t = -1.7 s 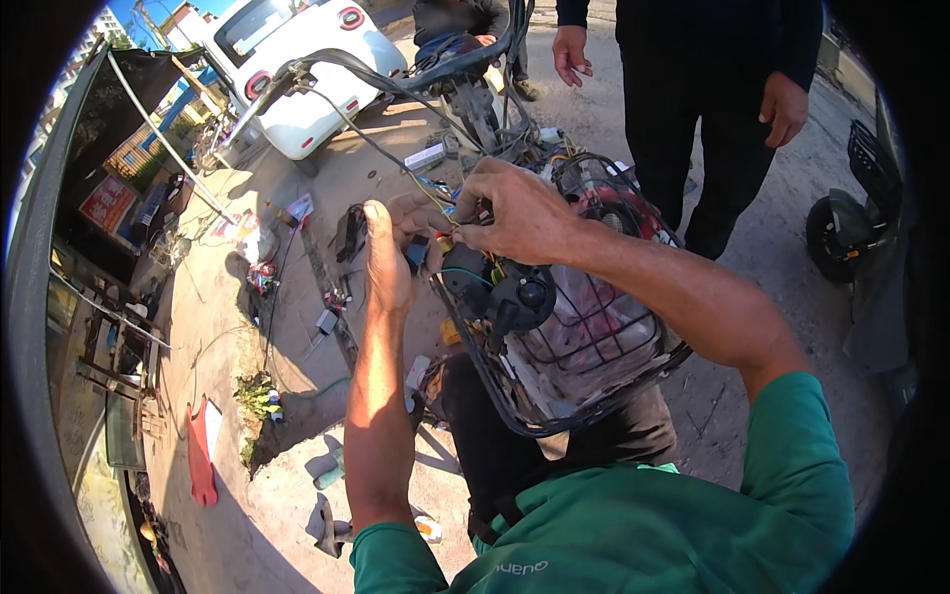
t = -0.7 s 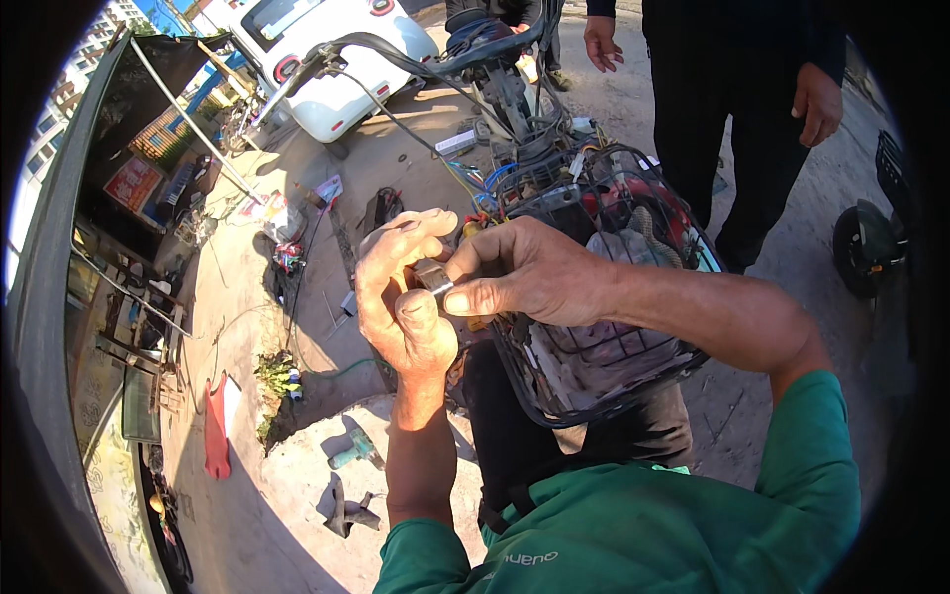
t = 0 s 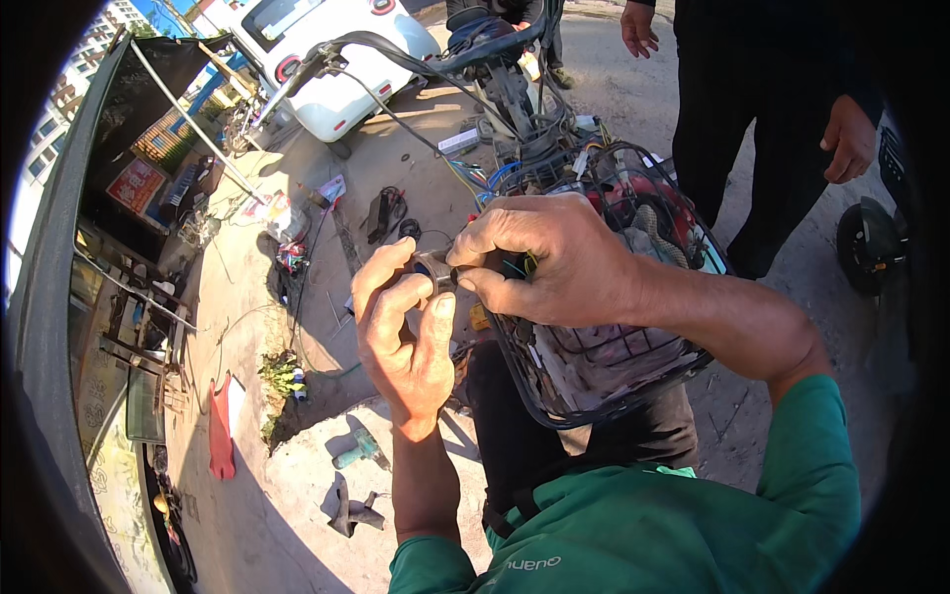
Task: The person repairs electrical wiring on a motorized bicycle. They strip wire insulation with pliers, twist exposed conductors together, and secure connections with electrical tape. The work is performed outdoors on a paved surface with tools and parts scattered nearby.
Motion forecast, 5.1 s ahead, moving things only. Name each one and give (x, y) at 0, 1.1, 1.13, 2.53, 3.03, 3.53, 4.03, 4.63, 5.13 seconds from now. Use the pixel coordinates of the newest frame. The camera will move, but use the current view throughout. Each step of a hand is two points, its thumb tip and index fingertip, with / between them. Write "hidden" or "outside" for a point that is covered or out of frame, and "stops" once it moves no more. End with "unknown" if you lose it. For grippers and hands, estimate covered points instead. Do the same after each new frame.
black electrical tape roll: (435, 276) (442, 293) (443, 293) (466, 292) (458, 305) (459, 308) (459, 308) (460, 308) (452, 243)
left hand: (450, 296)/(429, 280) (448, 320)/(431, 300) (450, 318)/(431, 300) (469, 309)/(460, 303) (444, 326)/(451, 309) (455, 325)/(448, 315) (454, 347)/(441, 351) (444, 303)/(451, 291) (450, 224)/(456, 226)
right hand: (476, 275)/(465, 252) (484, 285)/(482, 273) (483, 285)/(483, 274) (497, 274)/(501, 265) (488, 270)/(479, 275) (470, 299)/(480, 288) (472, 328)/(474, 328) (469, 280)/(474, 290) (497, 226)/(507, 188)

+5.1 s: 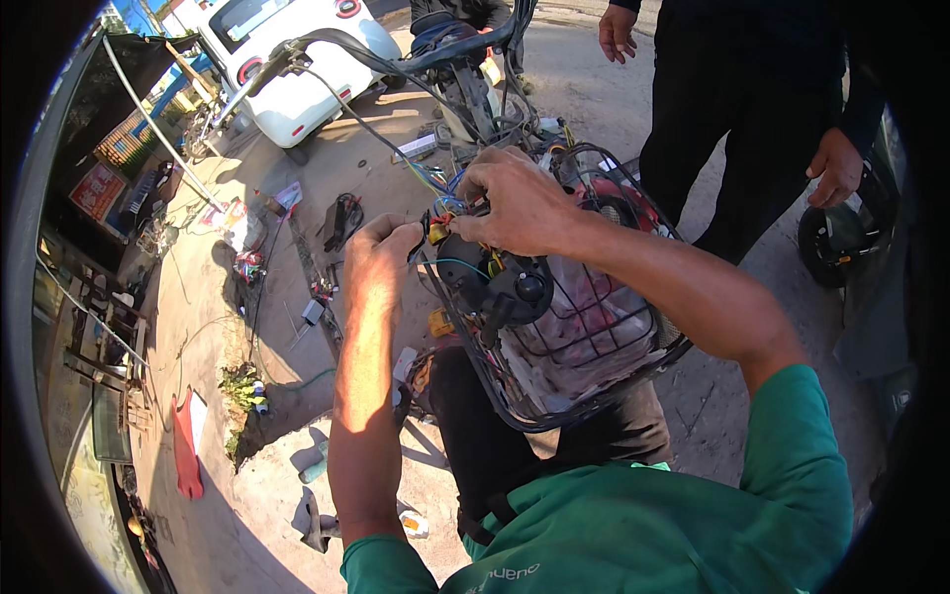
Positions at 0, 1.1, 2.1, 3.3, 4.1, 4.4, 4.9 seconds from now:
black electrical tape roll: (414, 247) (428, 247) (431, 246) (430, 243) (432, 238) (430, 242) (448, 234)
bundle of thin colored wires: (442, 223) (444, 223) (450, 221) (447, 216) (443, 207) (441, 202) (437, 216)
left hand: (412, 227)/(418, 229) (428, 221)/(435, 226) (434, 214)/(442, 212) (433, 210)/(442, 218) (431, 212)/(429, 222) (425, 197)/(428, 215) (422, 221)/(431, 220)
right hand: (460, 229)/(471, 190) (464, 228)/(470, 216) (460, 227)/(463, 210) (460, 222)/(458, 207) (457, 225)/(463, 212) (457, 227)/(463, 214) (457, 239)/(450, 217)

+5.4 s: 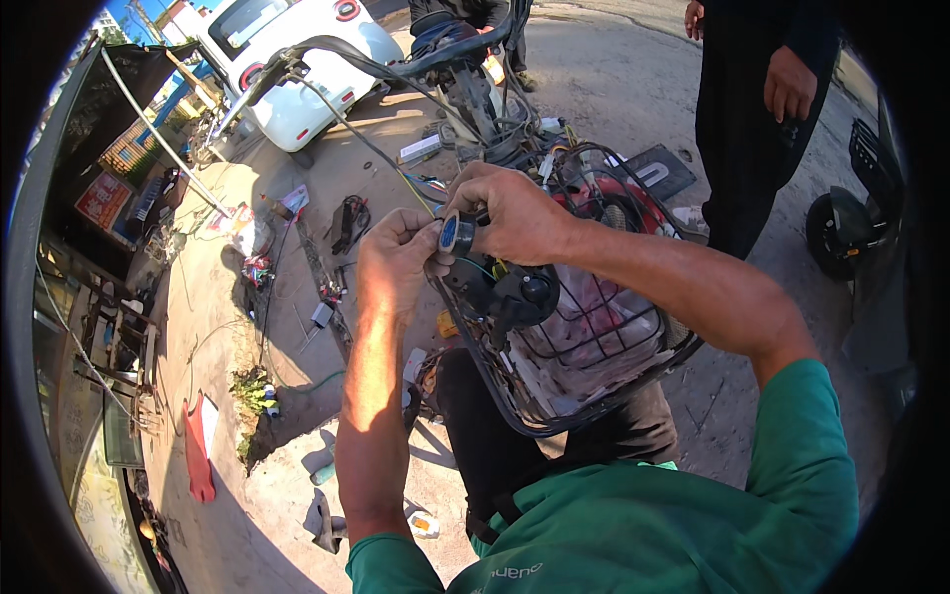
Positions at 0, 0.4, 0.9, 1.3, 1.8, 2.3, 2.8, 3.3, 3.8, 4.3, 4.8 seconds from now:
black electrical tape roll: (457, 233) (455, 219) (449, 209) (438, 200) (426, 211) (426, 217) (406, 248) (408, 263) (413, 260) (418, 269) (416, 270)
left hand: (436, 222)/(436, 224) (432, 226)/(437, 225) (434, 228)/(437, 223) (433, 221)/(429, 218) (435, 223)/(430, 220) (428, 233)/(425, 211) (429, 247)/(414, 235) (430, 257)/(411, 249) (440, 248)/(426, 240) (439, 271)/(424, 260) (440, 269)/(425, 260)
right hand: (455, 242)/(461, 220) (470, 248)/(468, 208) (456, 214)/(451, 177) (456, 196)/(465, 178) (457, 225)/(458, 205) (453, 225)/(455, 215) (448, 228)/(447, 218) (448, 233)/(447, 223) stops

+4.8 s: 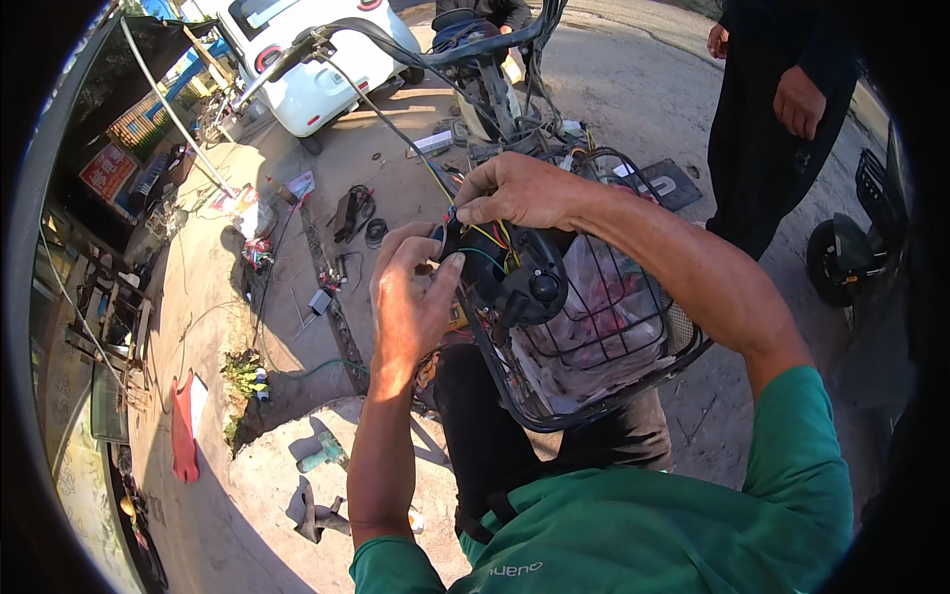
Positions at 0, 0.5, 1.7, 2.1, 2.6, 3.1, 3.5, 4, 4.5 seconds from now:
black electrical tape roll: (429, 258) (434, 259) (437, 260) (442, 250) (469, 220) (474, 209) (470, 198) (462, 196) (442, 222)
left hand: (453, 259)/(439, 249) (457, 256)/(446, 242) (460, 260)/(447, 244) (464, 250)/(445, 234) (433, 218)/(440, 212) (442, 211)/(448, 213) (451, 215)/(450, 214) (449, 217)/(446, 212) (462, 224)/(446, 216)
right hand: (461, 221)/(460, 220) (461, 223)/(461, 218) (467, 219)/(465, 214) (474, 228)/(466, 214) (475, 232)/(460, 212) (476, 218)/(471, 206) (468, 204)/(474, 186) (465, 214)/(463, 184) (466, 222)/(456, 189)

